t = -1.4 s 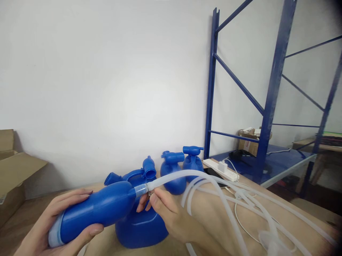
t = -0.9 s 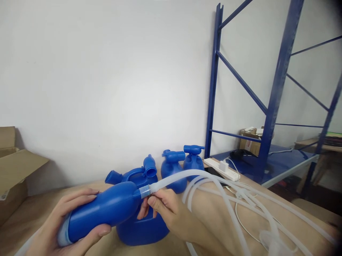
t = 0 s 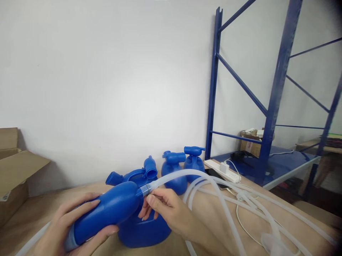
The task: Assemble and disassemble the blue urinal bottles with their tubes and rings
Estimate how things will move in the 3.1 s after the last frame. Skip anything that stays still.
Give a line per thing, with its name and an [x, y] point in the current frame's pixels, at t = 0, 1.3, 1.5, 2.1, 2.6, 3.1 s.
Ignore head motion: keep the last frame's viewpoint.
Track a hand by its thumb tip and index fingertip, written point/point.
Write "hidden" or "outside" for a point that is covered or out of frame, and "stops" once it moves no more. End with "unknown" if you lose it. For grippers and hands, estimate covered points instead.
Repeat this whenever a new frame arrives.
blue receiver cup with white rim: [108, 211] [168, 160] [149, 177] [154, 173] [143, 183] [148, 187]
translucent tube with metal clamp: [199, 173] [217, 186] [215, 187] [209, 179] stops
translucent tube with funnel cap: [35, 239] [76, 206] [73, 203] [85, 214] [97, 226] [96, 219]
left hand: [106, 220]/[95, 204] [69, 210]/[75, 207] [67, 202]/[72, 195] unknown
right hand: [144, 194]/[142, 213] [166, 177]/[174, 151] [157, 191]/[162, 161] [156, 184]/[161, 167] [148, 193]/[151, 174] [158, 197]/[154, 179]

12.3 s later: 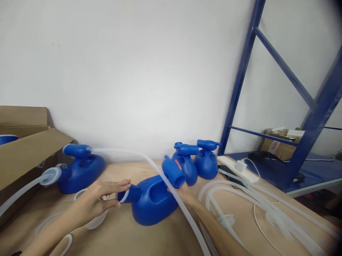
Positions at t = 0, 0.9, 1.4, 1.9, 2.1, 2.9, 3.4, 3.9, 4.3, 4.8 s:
blue receiver cup: hidden [173, 172] [172, 173] [173, 175] [173, 176] [188, 182] [168, 180] [175, 195] [201, 223] [192, 219]
small white ring: [124, 194] [122, 181] stops
large white ring: [62, 246] [62, 246] [86, 235] [111, 223] [145, 191] [143, 179] [154, 181] [163, 196] [180, 224] [174, 226]
left hand: [121, 199]/[130, 184] [101, 202]/[107, 193] unknown

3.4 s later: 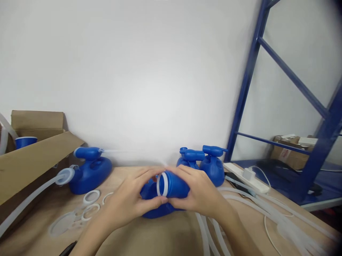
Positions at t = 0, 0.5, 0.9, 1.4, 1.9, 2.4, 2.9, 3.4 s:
blue receiver cup: [175, 185] [182, 201] [210, 229] [201, 224] [177, 205] [175, 201] [166, 225] [162, 235]
large white ring: [162, 185] [172, 200] [191, 227] [185, 229] [165, 205] [164, 202] [155, 226] [144, 236]
left hand: [164, 194]/[166, 172] [159, 201]/[179, 193] [175, 242]/[201, 219] [165, 224]/[191, 210] [160, 223]/[167, 184] [91, 224]/[100, 206] [116, 214]/[118, 203] [108, 218]/[113, 203]
right hand: [169, 196]/[163, 169] [175, 223]/[170, 198] outside/[188, 235] outside/[182, 235] [165, 230]/[169, 197] [165, 226]/[163, 192] outside/[154, 215] [188, 220]/[179, 195]

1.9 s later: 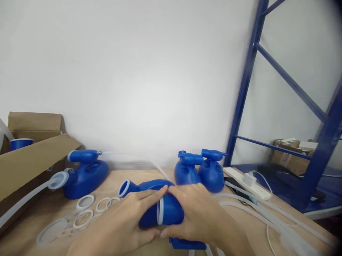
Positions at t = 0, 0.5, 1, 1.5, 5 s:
blue urinal bottle: [151, 187] [151, 187] [151, 187] [151, 187] [153, 202]
blue receiver cup: [173, 211] [171, 208] [162, 233] [157, 246] [157, 246]
large white ring: [160, 211] [160, 208] [150, 234] [137, 247] [137, 247]
left hand: [155, 231]/[164, 189] [83, 230]/[94, 211] [110, 220]/[114, 207] [102, 224]/[108, 207] unknown
right hand: [159, 239]/[165, 203] [160, 234]/[160, 197] outside/[149, 222] [185, 228]/[176, 200] [158, 189]/[160, 179]

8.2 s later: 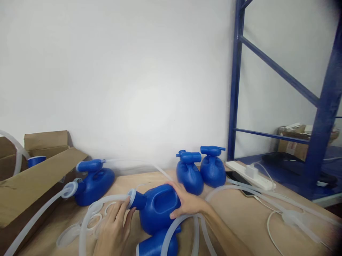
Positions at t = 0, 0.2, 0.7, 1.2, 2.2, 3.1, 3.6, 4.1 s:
translucent tube with funnel cap: [130, 198] [131, 197] [133, 198] [135, 196] [115, 195] [112, 198] [116, 199] [131, 198]
left hand: [132, 210]/[131, 199] [133, 205]/[131, 200] [137, 202]/[134, 195] [145, 197]/[147, 190] [143, 192]/[148, 198] [144, 194]/[145, 199] [143, 194]/[143, 200] [130, 201]/[134, 183]
right hand: [171, 225]/[164, 183] [171, 223]/[164, 183] [172, 224]/[165, 183] [173, 224]/[165, 184] [170, 218]/[165, 184] [170, 220]/[166, 183] [172, 221]/[167, 183] [172, 218]/[166, 183]

